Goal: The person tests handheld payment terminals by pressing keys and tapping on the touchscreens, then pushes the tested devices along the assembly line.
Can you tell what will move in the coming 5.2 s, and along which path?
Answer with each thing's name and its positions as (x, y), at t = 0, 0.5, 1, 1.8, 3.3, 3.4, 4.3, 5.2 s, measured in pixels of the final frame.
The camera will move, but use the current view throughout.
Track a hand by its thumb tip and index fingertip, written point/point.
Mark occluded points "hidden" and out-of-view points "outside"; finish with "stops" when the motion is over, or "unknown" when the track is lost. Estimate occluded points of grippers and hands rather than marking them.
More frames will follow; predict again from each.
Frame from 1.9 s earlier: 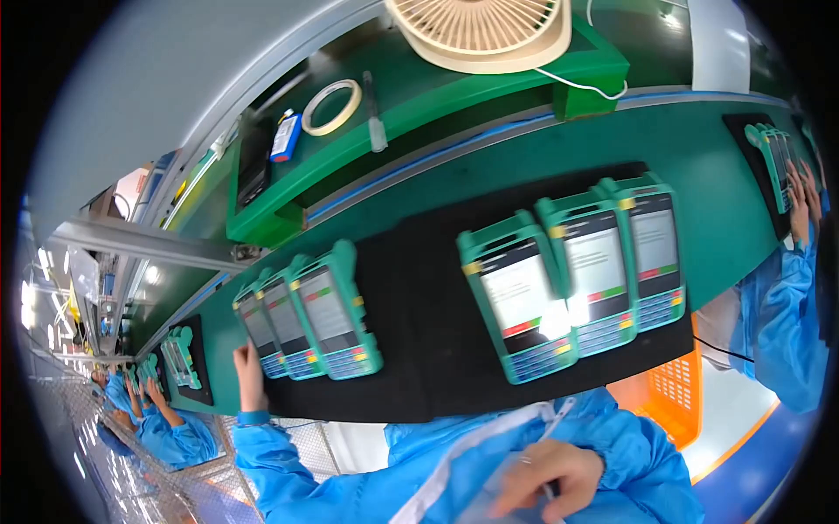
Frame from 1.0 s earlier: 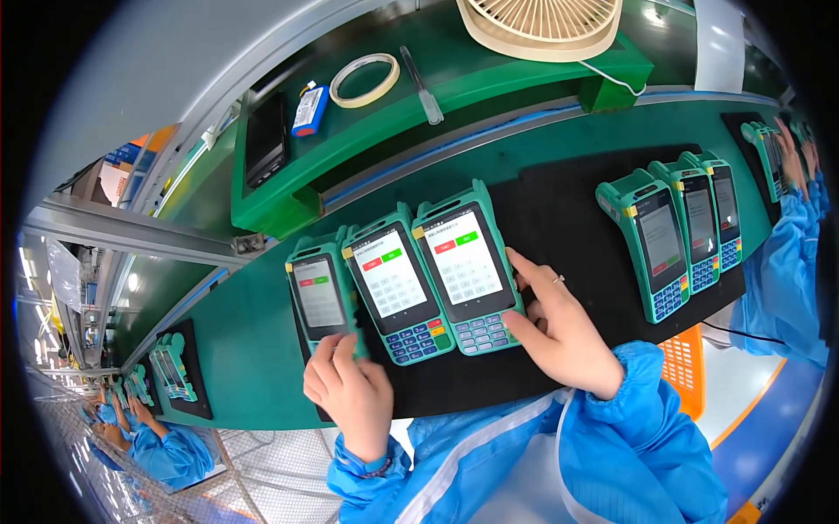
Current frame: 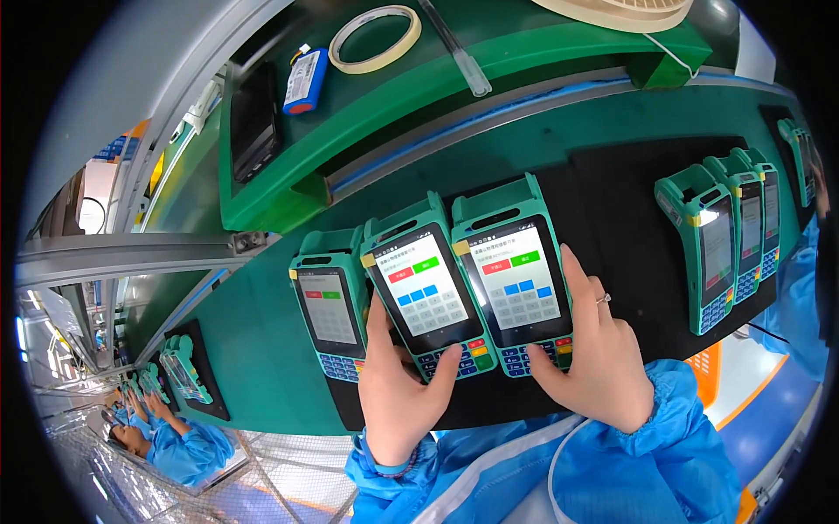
green payment terminal: (519, 282) (513, 285) (516, 293) (530, 294) (533, 307) (532, 306) (526, 307) (544, 313)
green payment terminal: (425, 291) (422, 296) (423, 307) (436, 310) (440, 311) (440, 310) (437, 317) (435, 321)
left hand: (455, 353)/(382, 296) (432, 363)/(373, 299) (414, 384)/(375, 315) (484, 366)/(389, 315) (448, 392)/(391, 326) (450, 389)/(391, 325) (487, 370)/(391, 324) (223, 387)/(220, 366)
right hand: (542, 352)/(568, 256) (526, 355)/(567, 256) (565, 372)/(564, 271) (543, 375)/(581, 268) (555, 389)/(575, 296) (556, 387)/(577, 293) (529, 384)/(580, 290) (595, 353)/(619, 308)

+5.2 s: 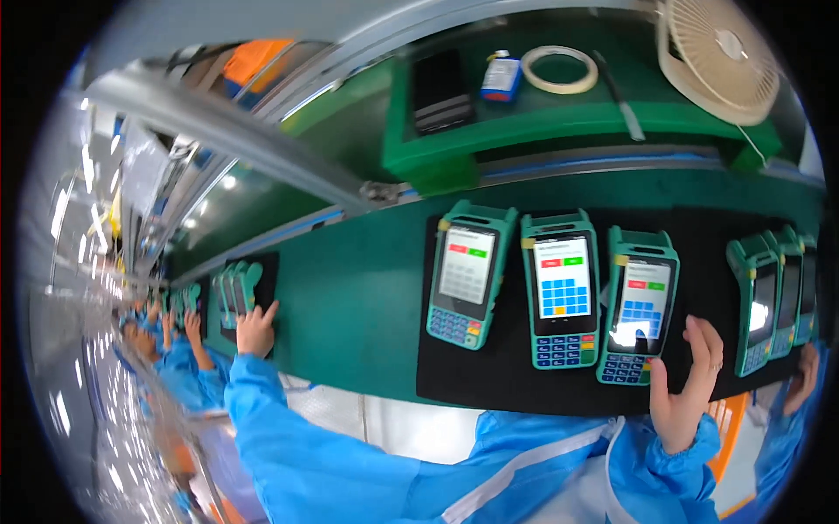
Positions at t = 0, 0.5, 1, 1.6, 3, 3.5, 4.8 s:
green payment terminal: (467, 275) (467, 275) (467, 275) (467, 275) (597, 268) (609, 264) (613, 297)
green payment terminal: (245, 292) (251, 290) (329, 312) (393, 319) (529, 292) (547, 291) (535, 301)
green payment terminal: (231, 295) (236, 296) (296, 312) (345, 310) (424, 291) stops
green payment terminal: (220, 297) (226, 299) (272, 316) (312, 307) (367, 301) stops
black mat: (245, 304) (250, 297) (322, 314) (368, 316) (434, 306) stops
left hand: (268, 325)/(273, 304) (281, 310)/(285, 302) (236, 295)/(235, 290) (292, 290)/(292, 295) (525, 364)/(505, 293) (524, 365)/(510, 296) (555, 361)/(492, 292)
right hand: (658, 364)/(687, 322) (699, 367)/(722, 339) (705, 326)/(720, 297) (708, 379)/(715, 355) (644, 371)/(657, 296) (647, 366)/(657, 301) (602, 367)/(655, 285)

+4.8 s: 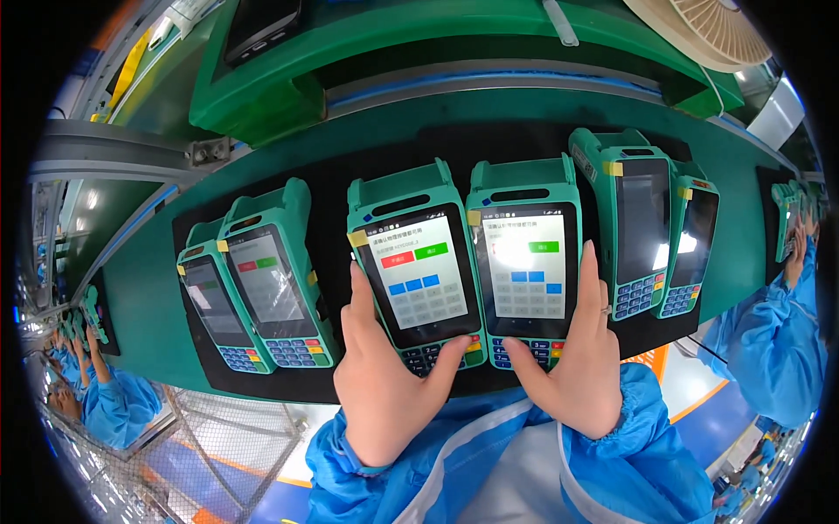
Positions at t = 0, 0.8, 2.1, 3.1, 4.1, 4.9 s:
green payment terminal: (691, 240) (691, 240) (691, 240) (691, 240) (683, 242) (656, 231)
green payment terminal: (634, 225) (634, 225) (634, 225) (634, 225) (634, 225) (614, 206)
green payment terminal: (527, 266) (544, 281) (542, 279) (542, 278) (546, 259) (554, 228)
green payment terminal: (417, 271) (432, 283) (429, 282) (429, 279) (461, 267) (461, 267)
left hand: (455, 341)/(356, 269) (418, 361)/(366, 282) (424, 362)/(366, 285) (419, 372)/(366, 292) (501, 356)/(497, 301) (564, 309)/(599, 284)
right hand: (517, 344)/(585, 246) (567, 351)/(592, 247) (560, 356)/(582, 255) (541, 364)/(583, 254) (678, 295)/(717, 254) (648, 309)/(662, 288)

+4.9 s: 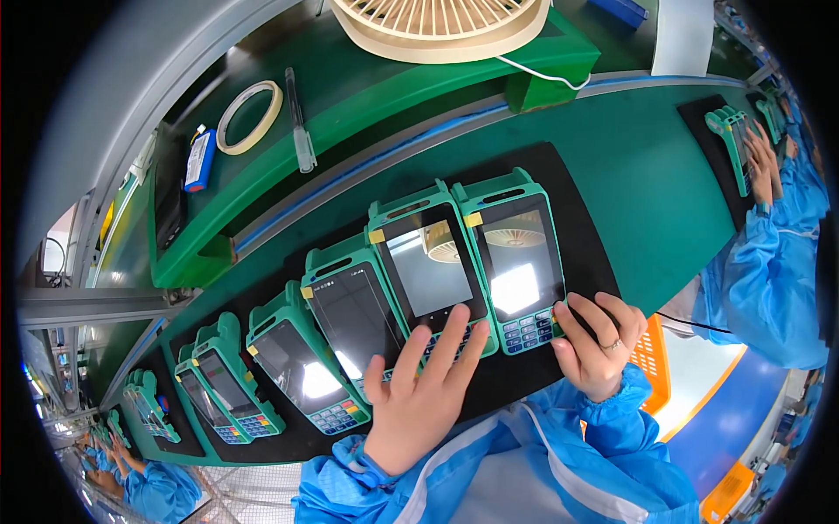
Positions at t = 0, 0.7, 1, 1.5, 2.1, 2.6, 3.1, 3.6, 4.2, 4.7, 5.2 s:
green payment terminal: (518, 262) (650, 187) stops
green payment terminal: (431, 269) (617, 189) stops
green payment terminal: (232, 383) (232, 383) (232, 383) (236, 381) (246, 377) (395, 312) (406, 315) (413, 312) stops
green payment terminal: (202, 397) (202, 397) (202, 397) (205, 396) (214, 397) (340, 347) (334, 350) (336, 345) (332, 345) stops
black mat: (256, 380) (256, 380) (256, 380) (272, 380) (276, 375) (386, 338) (378, 335) stops
left hand: (450, 362)/(472, 333) (410, 389)/(395, 357) (411, 391)/(387, 348) (180, 404)/(175, 396) (188, 384)/(189, 386) (265, 374)/(252, 368) (338, 409)/(273, 367) (361, 401)/(295, 357) (361, 400)/(285, 352) (358, 403)/(292, 349) (364, 396)/(281, 349)
right hand: (552, 336)/(562, 311) (484, 340)/(495, 296) (474, 345)/(487, 293) (542, 324)/(560, 288) (437, 390)/(441, 331) (425, 390)/(426, 329) (447, 371)/(438, 291) (437, 370)/(441, 280) (450, 382)/(445, 281) (449, 377)/(444, 285) (431, 380)/(446, 280)

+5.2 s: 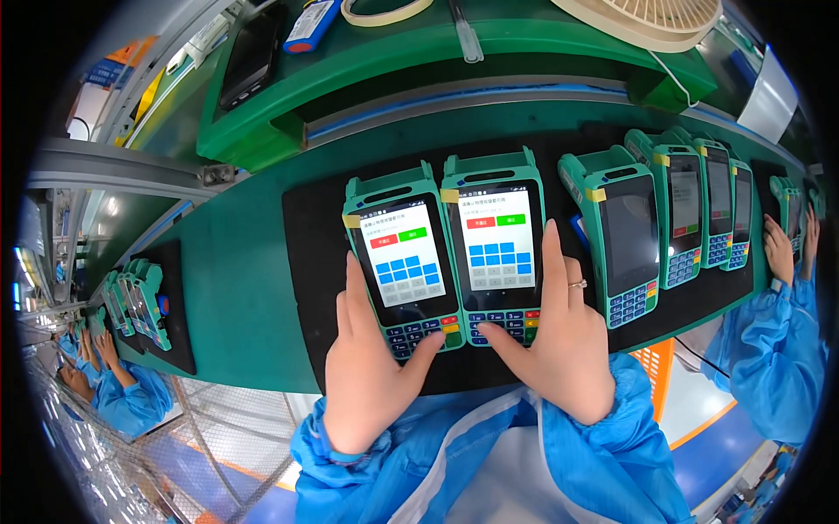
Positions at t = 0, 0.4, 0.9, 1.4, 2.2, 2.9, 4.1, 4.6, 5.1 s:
green payment terminal: (623, 236) (623, 236) (623, 236) (623, 236) (623, 236) (580, 256) (573, 250) (567, 245) (567, 245)
green payment terminal: (497, 249) (496, 249) (504, 248) (502, 251) (484, 249) (469, 255) (480, 251) (475, 258) (475, 258)
green payment terminal: (401, 262) (399, 263) (408, 256) (407, 258) (399, 263) (386, 264) (380, 265) stops
left hand: (419, 334)/(343, 258) (403, 347)/(357, 268) (443, 336)/(359, 266) (408, 351)/(364, 269) (422, 347)/(352, 268) (422, 356)/(355, 295) (507, 354)/(511, 320) (430, 359)/(425, 325) (490, 354)/(481, 297)
right hand: (500, 330)/(556, 228) (529, 337)/(545, 240) (502, 340)/(558, 237) (518, 342)/(558, 236) (485, 344)/(548, 237) (698, 322)/(632, 198) (578, 347)/(597, 316) (584, 362)/(616, 302) (567, 334)/(596, 282)

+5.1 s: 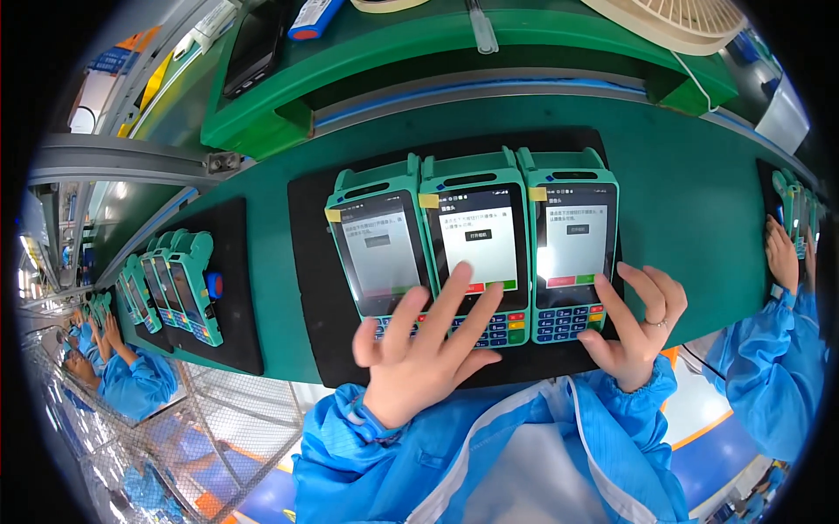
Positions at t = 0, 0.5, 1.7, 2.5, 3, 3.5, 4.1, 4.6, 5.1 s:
green payment terminal: (195, 290) (195, 290) (195, 290) (279, 262) (316, 252) (342, 235) (419, 218) (408, 225) (410, 227)
green payment terminal: (173, 284) (173, 284) (173, 284) (241, 265) (270, 254) (291, 237) (357, 219) (347, 226) (346, 230)
green payment terminal: (157, 282) (157, 282) (157, 282) (206, 278) (231, 265) (248, 249) (303, 225) (283, 216) (283, 216)
black mat: (210, 291) (210, 291) (210, 291) (266, 267) (293, 264) (304, 250) (347, 226) stops
left hand: (492, 348)/(486, 291) (320, 324)/(308, 300) (207, 313)/(175, 289) (190, 272)/(191, 282) (210, 256)/(204, 270) (232, 250)/(216, 253) (350, 285)/(338, 255) (328, 280)/(314, 242) (347, 288)/(316, 237)
right hand: (570, 333)/(602, 282) (610, 299)/(617, 233) unknown

